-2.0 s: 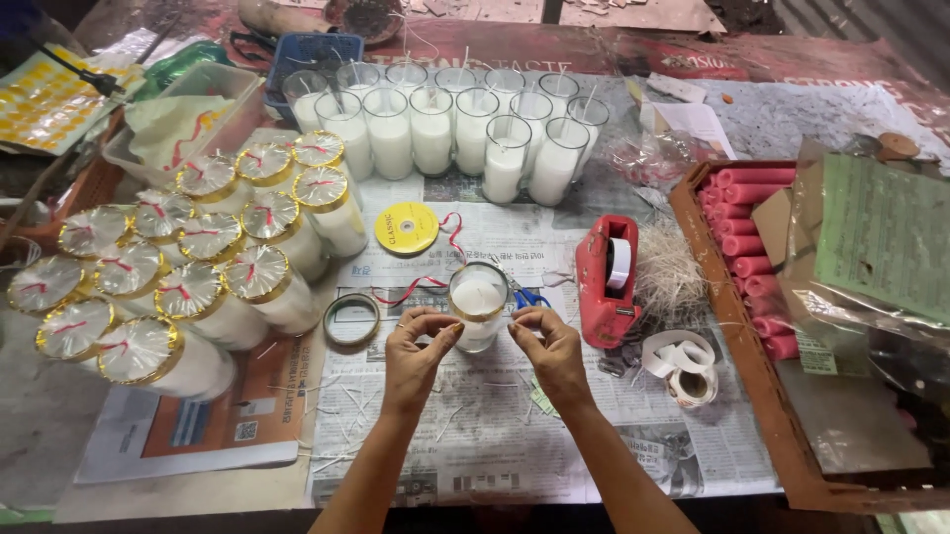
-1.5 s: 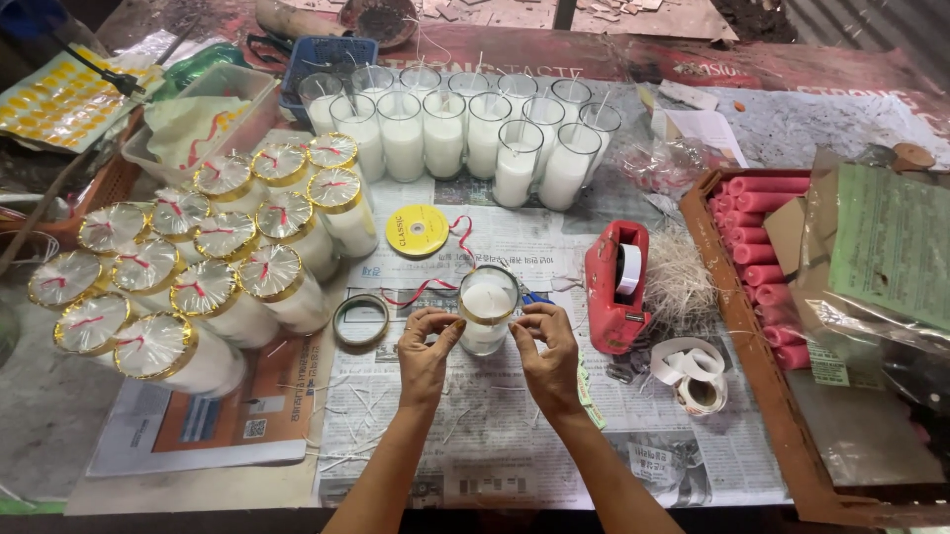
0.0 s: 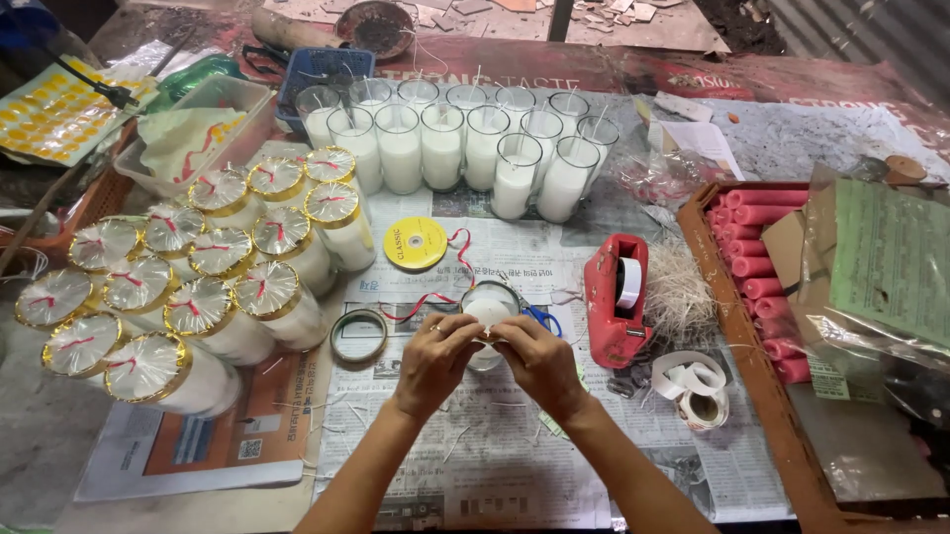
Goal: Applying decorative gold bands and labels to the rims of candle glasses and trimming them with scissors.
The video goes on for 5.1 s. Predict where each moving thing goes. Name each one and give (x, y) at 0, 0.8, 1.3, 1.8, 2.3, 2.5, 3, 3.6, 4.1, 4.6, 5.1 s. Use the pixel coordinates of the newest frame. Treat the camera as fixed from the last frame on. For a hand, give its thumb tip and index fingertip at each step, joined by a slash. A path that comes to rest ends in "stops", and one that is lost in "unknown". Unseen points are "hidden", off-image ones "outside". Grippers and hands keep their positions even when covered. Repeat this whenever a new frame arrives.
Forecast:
left hand: (481, 340)/(485, 331) (488, 335)/(477, 341) (508, 344)/(488, 320) (444, 354)/(431, 339) (486, 363)/(448, 283) (510, 351)/(458, 292) (477, 343)/(480, 343) (496, 365)/(491, 365) (466, 340)/(460, 338) (467, 332)/(461, 329) (469, 321)/(466, 317)
right hand: (494, 342)/(489, 332) (623, 299)/(620, 290) (634, 307)/(634, 309) (622, 368)/(624, 367) (521, 355)/(516, 360) (516, 340)/(512, 353) (509, 340)/(518, 359) (569, 344)/(508, 351) (510, 349)/(516, 351) (510, 345)/(514, 344) (519, 332)/(524, 329)

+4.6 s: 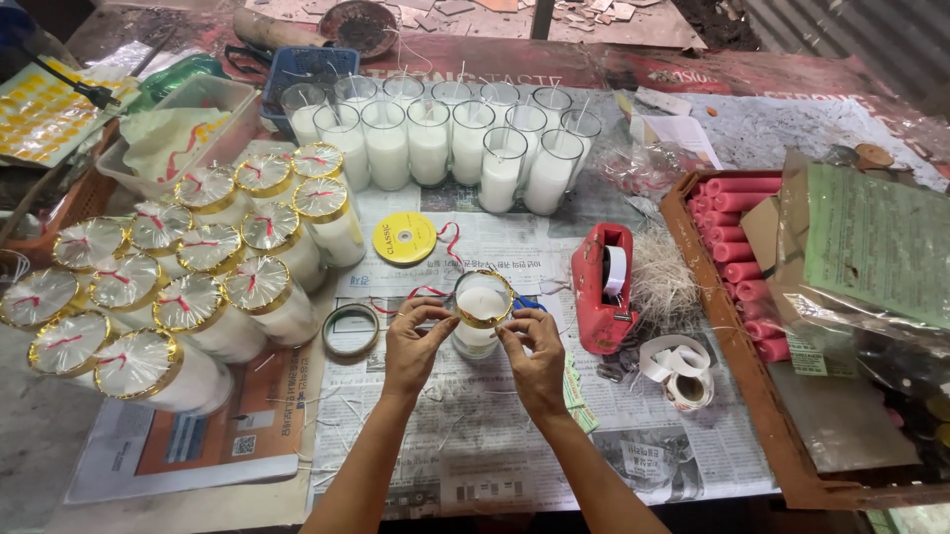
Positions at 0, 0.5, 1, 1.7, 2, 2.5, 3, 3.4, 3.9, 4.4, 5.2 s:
white candle glass with gold rim band: (481, 313) (481, 313) (483, 309) (472, 302) (460, 296) (461, 303) (461, 303) (468, 301) (482, 315) stops
left hand: (458, 318)/(452, 315) (459, 306)/(457, 303) (464, 322)/(471, 319) (475, 319)/(475, 313) (485, 321)/(488, 286) (431, 338)/(416, 308) (436, 342)/(418, 309) (495, 328)/(434, 264) (451, 323)/(452, 321) (487, 342)/(484, 341) (461, 329)/(457, 328)
right hand: (501, 328)/(504, 328) (509, 317)/(514, 314) (496, 333)/(491, 327) (507, 317)/(504, 301) (623, 294)/(625, 295) (634, 306)/(632, 308) (550, 339)/(548, 338) (516, 324)/(508, 337) (510, 324)/(513, 346) (552, 320)/(515, 324) (504, 336)/(507, 336)

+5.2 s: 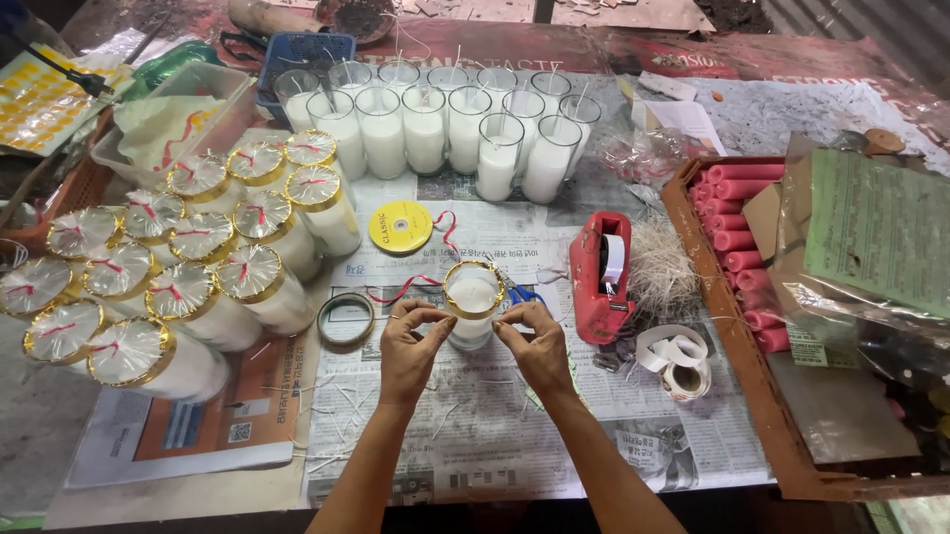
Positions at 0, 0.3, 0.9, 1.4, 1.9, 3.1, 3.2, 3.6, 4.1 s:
left hand: (453, 317)/(449, 316) (453, 310)/(449, 309) (447, 296)/(443, 299) (468, 308)/(474, 308) (469, 310)/(466, 316) (477, 270)/(472, 275) (479, 270)/(479, 271) (441, 310)/(432, 275) (476, 374)/(455, 336)
right hand: (497, 324)/(499, 324) (495, 319)/(498, 320) (504, 305)/(507, 299) (482, 312)/(476, 306) (510, 272)/(503, 267) (497, 281)/(492, 291) (500, 282)/(498, 287) (526, 316)/(516, 295) (512, 330)/(507, 290)

